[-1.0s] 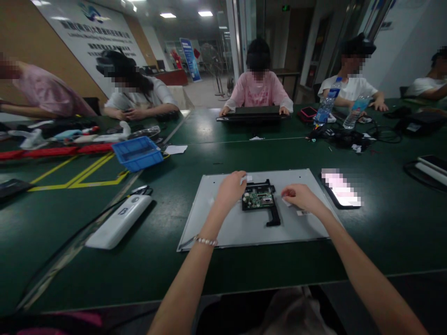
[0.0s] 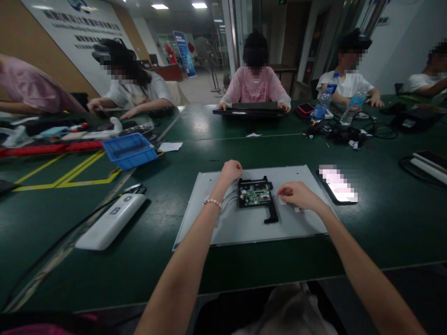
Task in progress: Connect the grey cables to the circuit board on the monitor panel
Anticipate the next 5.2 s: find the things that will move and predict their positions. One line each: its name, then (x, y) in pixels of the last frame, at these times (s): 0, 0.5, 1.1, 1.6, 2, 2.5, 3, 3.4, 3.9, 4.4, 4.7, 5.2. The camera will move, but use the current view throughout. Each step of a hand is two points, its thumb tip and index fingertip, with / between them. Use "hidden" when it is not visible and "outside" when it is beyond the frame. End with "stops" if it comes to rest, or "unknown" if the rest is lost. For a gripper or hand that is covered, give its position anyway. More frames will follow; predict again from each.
left hand: (239, 172)/(242, 171) (233, 173)/(232, 171) (222, 189)/(213, 178) (224, 183)/(219, 175) (240, 184)/(242, 181) (245, 192)/(246, 195) (239, 190)/(244, 186) (240, 191)/(242, 181) (240, 191)/(243, 182) (240, 191)/(243, 182) (240, 191)/(241, 180) (248, 192)/(250, 181)
right hand: (283, 198)/(279, 196) (286, 190)/(282, 187) (286, 199)/(280, 192) (290, 188)/(287, 184) (253, 173)/(249, 170) (231, 176)/(231, 177) (251, 175)/(250, 177) (249, 180)/(249, 184) (249, 182)/(245, 183) (248, 182)/(244, 183) (249, 182)/(244, 181) (284, 184)/(279, 179)

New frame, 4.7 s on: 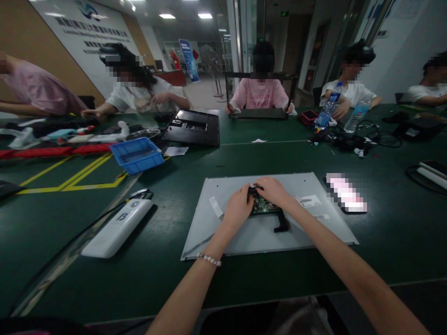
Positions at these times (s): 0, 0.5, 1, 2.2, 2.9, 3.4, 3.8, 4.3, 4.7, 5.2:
long white tape strip: (216, 207) (216, 207) (216, 207) (216, 207) (216, 207) (218, 206) (217, 204) (232, 215) (228, 214) (231, 217)
small white tape piece: (297, 201) (297, 201) (296, 198) (285, 202) stops
left hand: (250, 196)/(251, 185) (260, 198)/(261, 187) (276, 215)/(283, 205) (281, 216)/(284, 205) (277, 210)/(283, 197) (213, 203)/(214, 193) (210, 194)/(211, 196) (222, 206)/(223, 206) (224, 205)/(225, 204) (230, 218)/(229, 212)
right hand: (258, 188)/(253, 186) (295, 191)/(289, 185) (300, 197)/(297, 195) (287, 203)/(284, 202) (292, 196)/(288, 196) (288, 202)/(283, 202) (290, 199)/(286, 199) (271, 205)/(261, 197) (242, 224)/(232, 223) (235, 269)/(232, 233)

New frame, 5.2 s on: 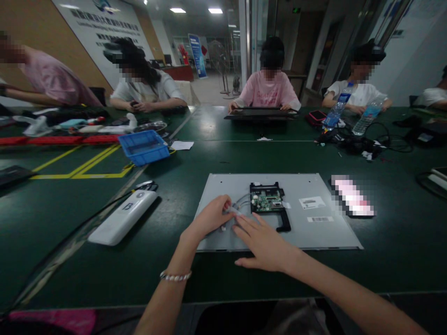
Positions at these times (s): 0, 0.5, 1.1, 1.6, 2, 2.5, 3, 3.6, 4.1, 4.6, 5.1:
long white tape strip: (234, 213) (236, 213) (235, 212) (238, 213) (238, 213) (238, 213) (237, 212) (236, 212) (232, 208) (222, 202) (220, 197)
small white tape piece: (286, 205) (286, 205) (286, 205) (286, 205) (286, 205) (289, 203) (300, 197) stops
left hand: (233, 214)/(232, 208) (229, 211)/(231, 208) (225, 209)/(227, 206) (226, 201)/(230, 200) (230, 195)/(234, 195) (258, 183)/(259, 179) (262, 177)/(261, 181) (232, 194)/(227, 191) (221, 199)/(227, 198) (225, 186)/(227, 181) (269, 183)/(267, 184)
right hand: (236, 265)/(234, 229) (237, 264)/(235, 233) (241, 261)/(238, 234) (259, 243)/(251, 225) (299, 204)/(293, 197) (291, 205)/(288, 203) (303, 198)/(300, 198) (305, 197)/(301, 196) (304, 199)/(299, 198) stops

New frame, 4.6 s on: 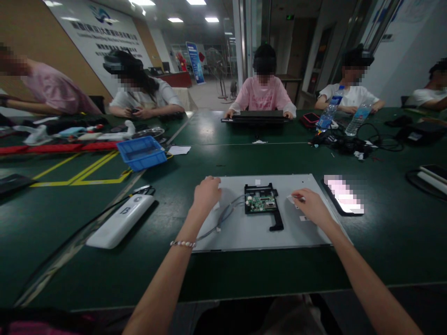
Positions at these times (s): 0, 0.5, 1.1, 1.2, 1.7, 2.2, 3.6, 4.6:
left hand: (219, 189)/(222, 184) (262, 185)/(261, 185) (258, 182)/(259, 184) (259, 181)/(259, 184) (257, 180)/(258, 183) (250, 185)/(250, 189) (249, 183)/(256, 179) (251, 184)/(255, 187)

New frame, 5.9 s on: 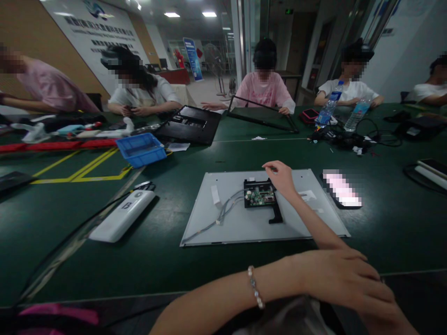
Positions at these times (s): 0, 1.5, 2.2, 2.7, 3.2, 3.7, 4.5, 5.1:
small white tape piece: hidden (288, 194) (279, 195) (278, 197) hidden hidden hidden (276, 196)
left hand: (373, 300)/(394, 320) (257, 207)/(254, 183) (258, 206)/(256, 184) (277, 212)/(279, 197) (275, 210)/(277, 198) (276, 209)/(278, 197) (276, 210)/(278, 195) (272, 203)/(274, 185)
right hand: (270, 169)/(263, 168) (291, 197)/(289, 194) (282, 194)/(277, 194) (280, 197)/(276, 194) (281, 200)/(277, 200) stops

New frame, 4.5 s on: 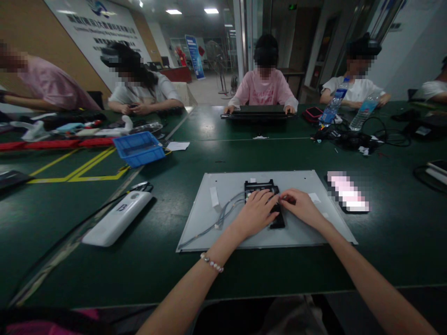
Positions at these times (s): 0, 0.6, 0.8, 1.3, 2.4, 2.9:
long white tape strip: (214, 196) (214, 196) (214, 196) (214, 196) (225, 209) (223, 207)
left hand: (278, 214)/(280, 198) (274, 207)/(276, 187) (259, 195)/(260, 176) (213, 188)/(215, 179) (221, 198)/(223, 200) (221, 198)/(223, 193)
right hand: (283, 201)/(280, 200) (283, 201)/(279, 201) (284, 200)/(279, 201) (285, 199)/(279, 200) (270, 204)/(259, 196) (236, 226)/(224, 221)

